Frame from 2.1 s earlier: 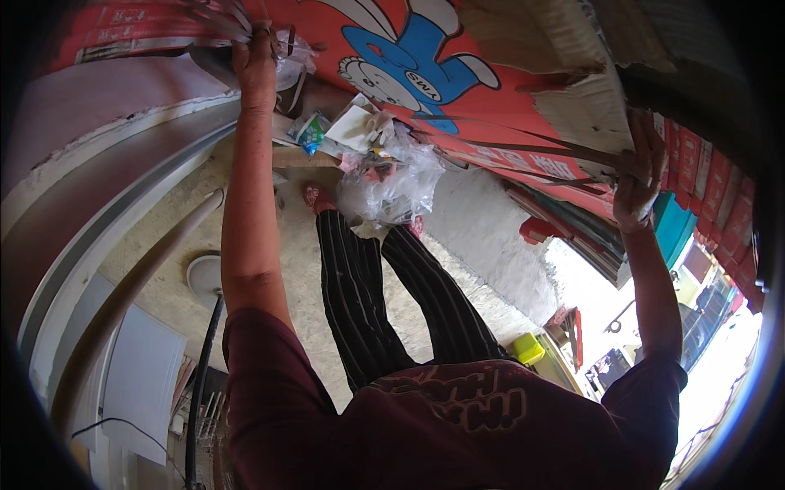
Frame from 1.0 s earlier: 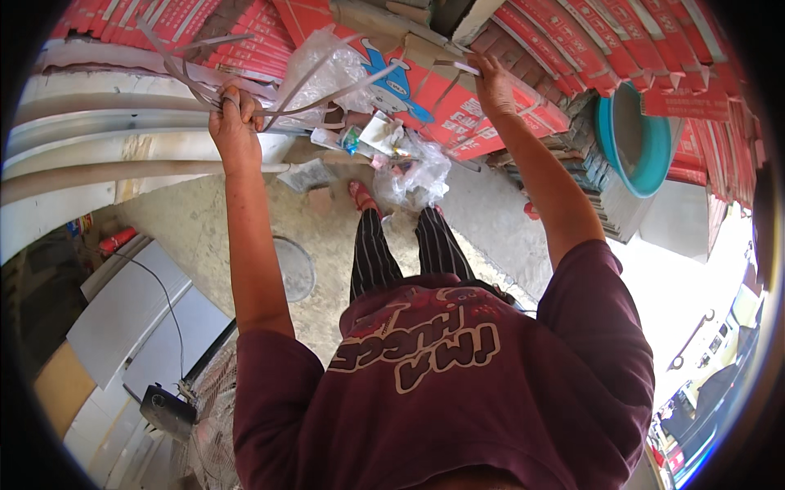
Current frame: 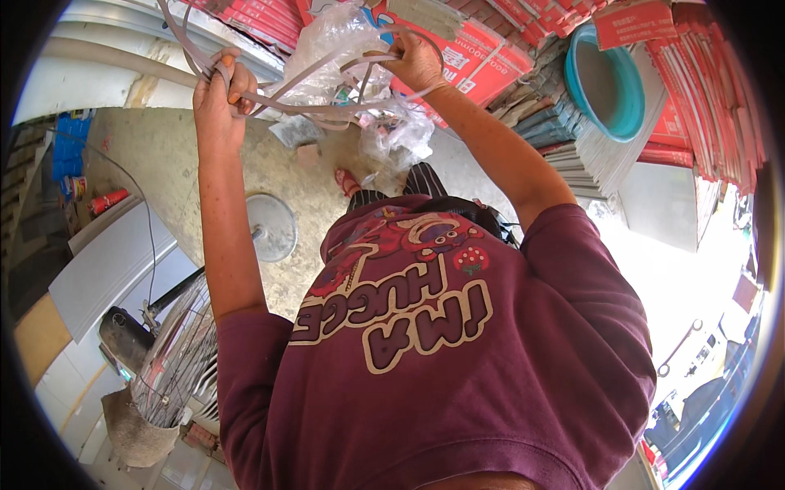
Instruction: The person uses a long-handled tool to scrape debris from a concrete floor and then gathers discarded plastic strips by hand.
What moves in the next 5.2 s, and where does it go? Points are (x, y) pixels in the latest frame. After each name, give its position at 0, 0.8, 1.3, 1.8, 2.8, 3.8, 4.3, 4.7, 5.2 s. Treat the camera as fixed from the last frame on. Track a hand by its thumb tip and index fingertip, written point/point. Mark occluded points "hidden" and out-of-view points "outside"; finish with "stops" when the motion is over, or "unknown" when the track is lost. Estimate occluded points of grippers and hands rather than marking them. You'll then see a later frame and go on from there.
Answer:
bundle of pale pink plastic straps: (276, 100) (211, 119) (177, 119) (189, 112) (235, 100) (221, 89) (259, 77) (289, 71) (324, 77)
crumpled clear plastic film: (334, 59) (340, 78) (348, 71) (318, 63) (325, 81) (347, 81) (358, 108) stops
left hand: (224, 58)/(241, 52) (150, 108)/(159, 97) (127, 116)/(134, 103) (146, 107)/(152, 96) (187, 87)/(195, 76) (175, 77)/(183, 68) (207, 64)/(215, 55) (250, 64)/(257, 57) (291, 88)/(295, 85)
right hand: (376, 58)/(383, 42) (445, 84)/(450, 82) (464, 92)/(471, 92) (423, 82)/(435, 71) (329, 57)/(327, 47) (390, 55)/(391, 57) (308, 49)/(305, 69) (307, 50)/(300, 67) (339, 40)/(345, 54)

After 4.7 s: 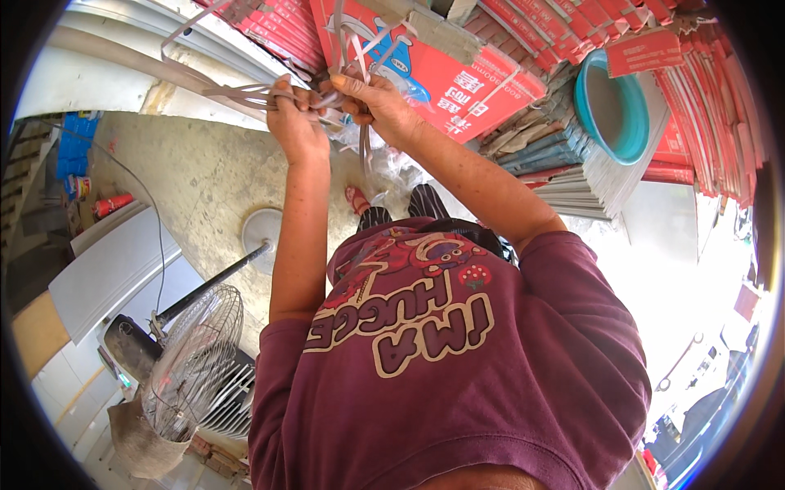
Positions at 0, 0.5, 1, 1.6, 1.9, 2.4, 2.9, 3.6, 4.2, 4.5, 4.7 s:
bundle of pale pink plastic straps: (321, 93) (356, 101) (391, 74) (433, 82) (420, 102) (441, 94) (447, 113) (456, 113) (393, 77) (387, 88) (379, 106)
left hand: (281, 82)/(288, 76) (322, 110)/(325, 107) (299, 147)/(308, 139) (327, 140)/(314, 116) (396, 114)/(399, 93) (383, 147)/(386, 144) (433, 118)/(402, 55) (413, 137)/(419, 122) (428, 93)/(417, 78) (402, 89)/(404, 79) (369, 84)/(376, 69)
right hand: (341, 73)/(332, 89) (374, 66)/(377, 80) (445, 18)/(434, 33) (452, 18)/(435, 37) (426, 38)/(413, 61) (504, 6)/(482, 21) (462, 13)/(454, 35) (489, 23)/(461, 32) (396, 113)/(399, 100) (391, 131)/(395, 115) (392, 144)/(400, 124)

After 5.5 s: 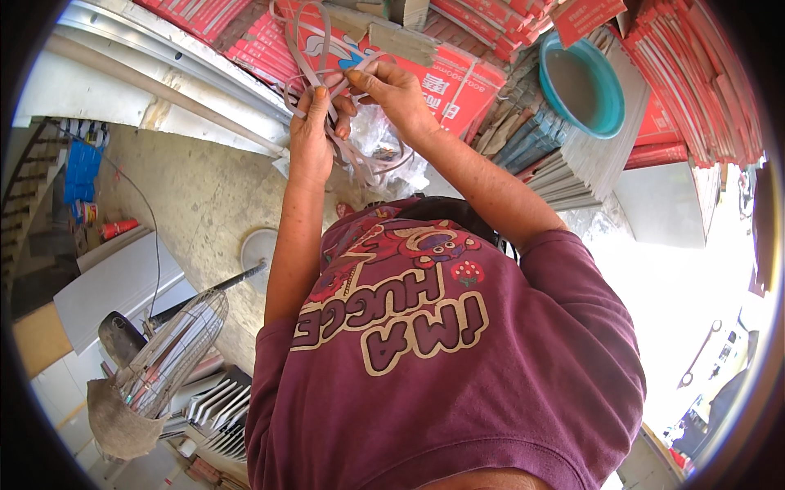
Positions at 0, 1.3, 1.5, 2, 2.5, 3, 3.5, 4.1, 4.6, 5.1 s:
bundle of pale pink plastic straps: (334, 88) (344, 81) (335, 87) (326, 115) (327, 105) (307, 112) (292, 118) (280, 113) (276, 118) (291, 123)
left hand: (320, 86)/(342, 78) (291, 102)/(313, 103) (262, 105)/(281, 103) (210, 121)/(218, 119) (299, 100)/(316, 88) (242, 82)/(257, 85) (197, 63)/(210, 74) (181, 48)/(194, 62) (217, 36)/(227, 61) (226, 27)/(234, 58)
right hand: (356, 73)/(351, 81) (373, 72)/(360, 67) (382, 67)/(371, 62) (383, 81)/(369, 72) (354, 124)/(346, 110) (352, 137)/(349, 125) (363, 121)/(356, 94) (394, 117)/(388, 92) (385, 93)/(397, 31) (317, 108)/(309, 40)

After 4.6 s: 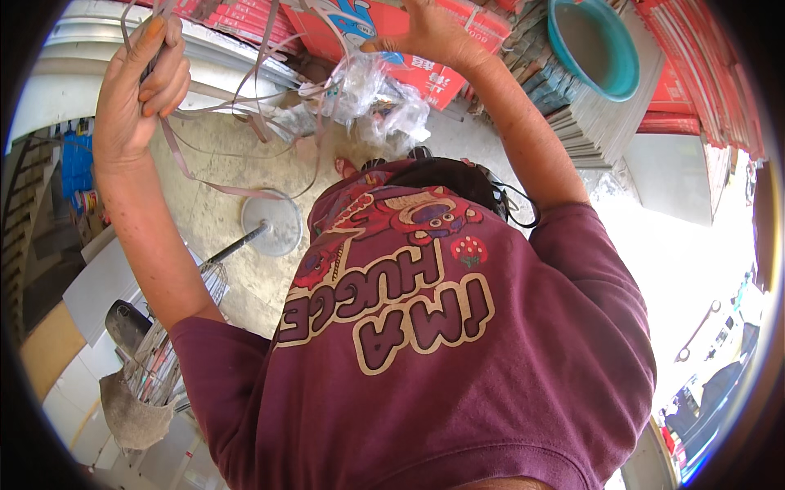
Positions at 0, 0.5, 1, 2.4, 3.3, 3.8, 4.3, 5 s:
bundle of pale pink plastic straps: (233, 92) (247, 96) (224, 97) (249, 95) (302, 85) (221, 93) (260, 9) (266, 67)
left hand: (154, 19)/(170, 42) (159, 8)/(174, 37) (55, 79)/(72, 98) (55, 139)/(60, 147) (100, 155)/(107, 159) (140, 60)/(151, 76) outside/(230, 26) (168, 6)/(180, 0)
right hand: (369, 45)/outside (285, 71)/outside (341, 65)/(334, 30) (440, 36)/(436, 39) (529, 40)/(529, 47) (457, 53)/(466, 29) outside (264, 94)/(269, 104)

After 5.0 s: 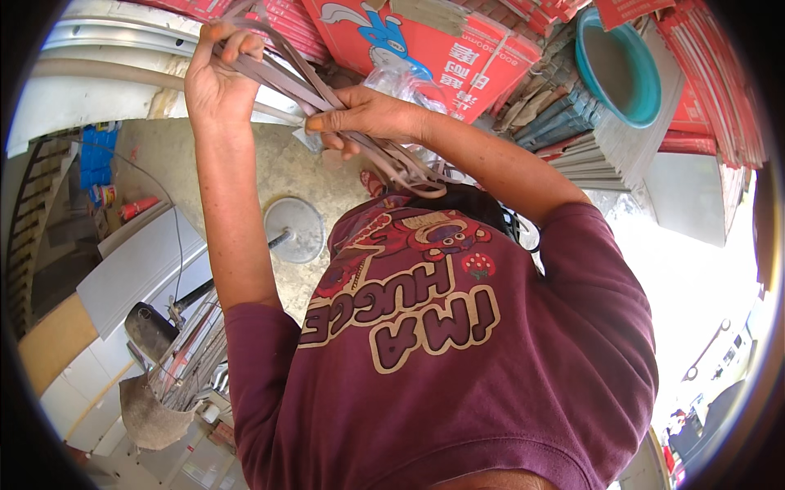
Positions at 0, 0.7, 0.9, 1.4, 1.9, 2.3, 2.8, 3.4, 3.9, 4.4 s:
bundle of pale pink plastic straps: (313, 96) (361, 71) (361, 72) (327, 91) (336, 109) (353, 103) (338, 103) (318, 100) (328, 106) (330, 106)
left hand: (206, 22)/(219, 17) (336, 137)/(331, 139) (338, 163)/(342, 167) (182, 81)/(284, 21) (206, 70)/(257, 17) (316, 140)/(317, 123) (264, 176)/(283, 201) (155, 140)/(209, 72) (163, 135)/(181, 79) (165, 123)/(202, 114)
right hand: (311, 124)/(314, 132) (379, 91)/(385, 98) (387, 85)/(389, 92) (372, 92)/(372, 113) (380, 128)/(391, 137) (402, 95)/(402, 92) (409, 93)/(415, 94) (408, 128)/(410, 126) (443, 125)/(446, 121) (474, 104)/(476, 99)

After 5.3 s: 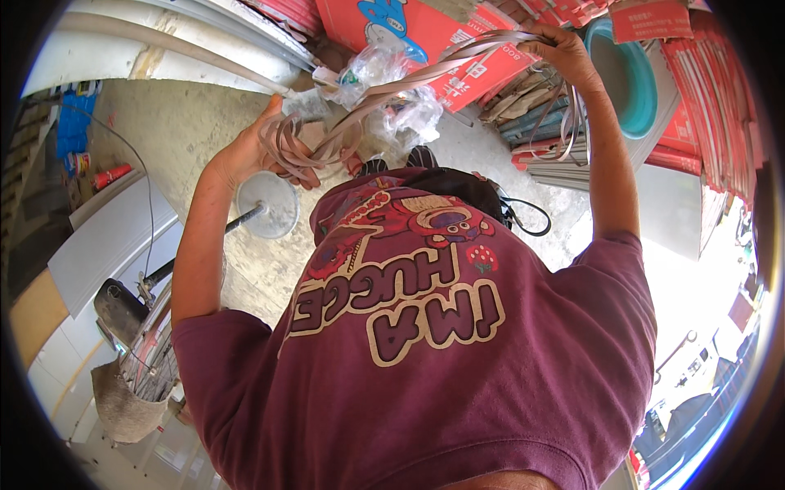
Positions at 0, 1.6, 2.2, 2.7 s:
bundle of pale pink plastic straps: (386, 91) (308, 44) (308, 85) (323, 100)
left hand: (269, 94)/(312, 162) (114, 97)/(96, 64) (111, 128)/(129, 101) (153, 104)/(164, 103)
right hand: (521, 46)/(521, 42) (482, 114)/(479, 109) (481, 129)/(488, 132) (493, 114)/(495, 117)

